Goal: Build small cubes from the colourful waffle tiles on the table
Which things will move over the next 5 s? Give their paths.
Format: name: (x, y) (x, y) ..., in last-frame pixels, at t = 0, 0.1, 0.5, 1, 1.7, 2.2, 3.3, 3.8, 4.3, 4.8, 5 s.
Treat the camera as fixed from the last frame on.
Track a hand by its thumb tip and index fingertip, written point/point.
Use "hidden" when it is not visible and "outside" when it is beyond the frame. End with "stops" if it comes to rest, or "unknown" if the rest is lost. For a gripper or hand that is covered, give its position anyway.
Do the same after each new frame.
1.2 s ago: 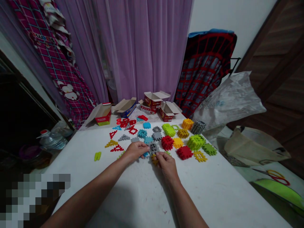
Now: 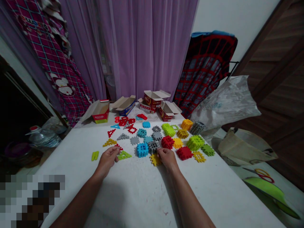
left hand: (121, 148)/(120, 149) (121, 148)/(119, 150) (120, 147)/(119, 149) (118, 146)/(116, 147) (107, 146)/(108, 140) (106, 147)/(108, 141) (126, 122)/(125, 122) (118, 131)/(118, 131) (125, 132)/(125, 133) (105, 132)/(106, 133) (112, 134)/(112, 133)
right hand: (156, 147)/(157, 156) (156, 148)/(157, 156) (156, 147)/(157, 156) (156, 148)/(158, 156) (168, 150)/(169, 151) stops

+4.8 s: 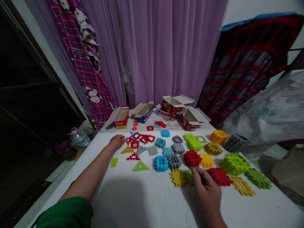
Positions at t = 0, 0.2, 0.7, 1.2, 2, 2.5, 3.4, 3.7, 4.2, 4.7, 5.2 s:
red window waffle tile: (135, 144) (135, 144) (136, 146) (136, 143) (132, 140) (168, 161) (178, 169) (176, 161) (179, 162) (193, 154) (193, 155)
left hand: (124, 138)/(125, 139) (130, 141)/(130, 140) (134, 149)/(135, 146) (134, 144)/(134, 145) (135, 136)/(134, 139) (168, 158)/(158, 161) (174, 163)/(175, 159) (179, 166)/(173, 163) (181, 166)/(174, 162) (166, 176)/(163, 168) (155, 175)/(152, 168)
right hand: (192, 171)/(192, 170) (193, 170)/(192, 170) (192, 170)/(192, 170) (186, 172)/(182, 172) (185, 172)/(184, 171) (179, 171)/(175, 167) (181, 174)/(182, 180) (187, 169)/(184, 166) (187, 169)/(184, 170) (199, 158)/(198, 164) (201, 158)/(197, 166)

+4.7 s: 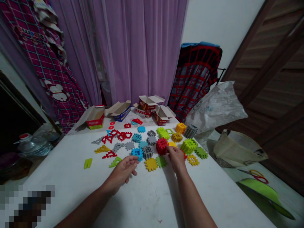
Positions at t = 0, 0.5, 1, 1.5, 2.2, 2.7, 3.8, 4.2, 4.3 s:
red waffle tile with round hole: (122, 136) (122, 136) (122, 136) (122, 136) (122, 136) (122, 136) (122, 141) (139, 154) (144, 155)
left hand: (139, 164)/(138, 159) (130, 165)/(128, 161) (130, 166)/(128, 161) (130, 167)/(128, 164) (126, 164)/(126, 162) (105, 143)/(108, 142) (121, 139)/(121, 142) (136, 150)/(134, 153) (140, 153)/(138, 156)
right hand: (166, 146)/(165, 150) (167, 145)/(165, 152) (166, 146)/(165, 153) (189, 153)/(188, 154) (176, 157)/(180, 155) (158, 155)/(158, 153) (157, 160)/(156, 158) (149, 162)/(147, 160) (149, 162)/(147, 162)

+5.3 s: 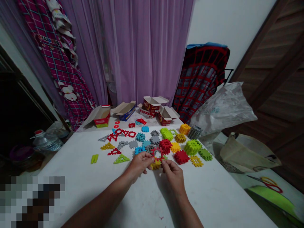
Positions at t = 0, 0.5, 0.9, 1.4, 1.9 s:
red waffle tile with round hole: (158, 155) (167, 144) stops
left hand: (157, 158)/(152, 159) (157, 155)/(154, 154) (142, 158)/(141, 158) (135, 156)/(134, 155) (131, 156)/(129, 155)
right hand: (161, 160)/(160, 164) (170, 148)/(171, 155) (170, 143)/(169, 150) (175, 145)/(173, 149) (173, 148)/(170, 145)

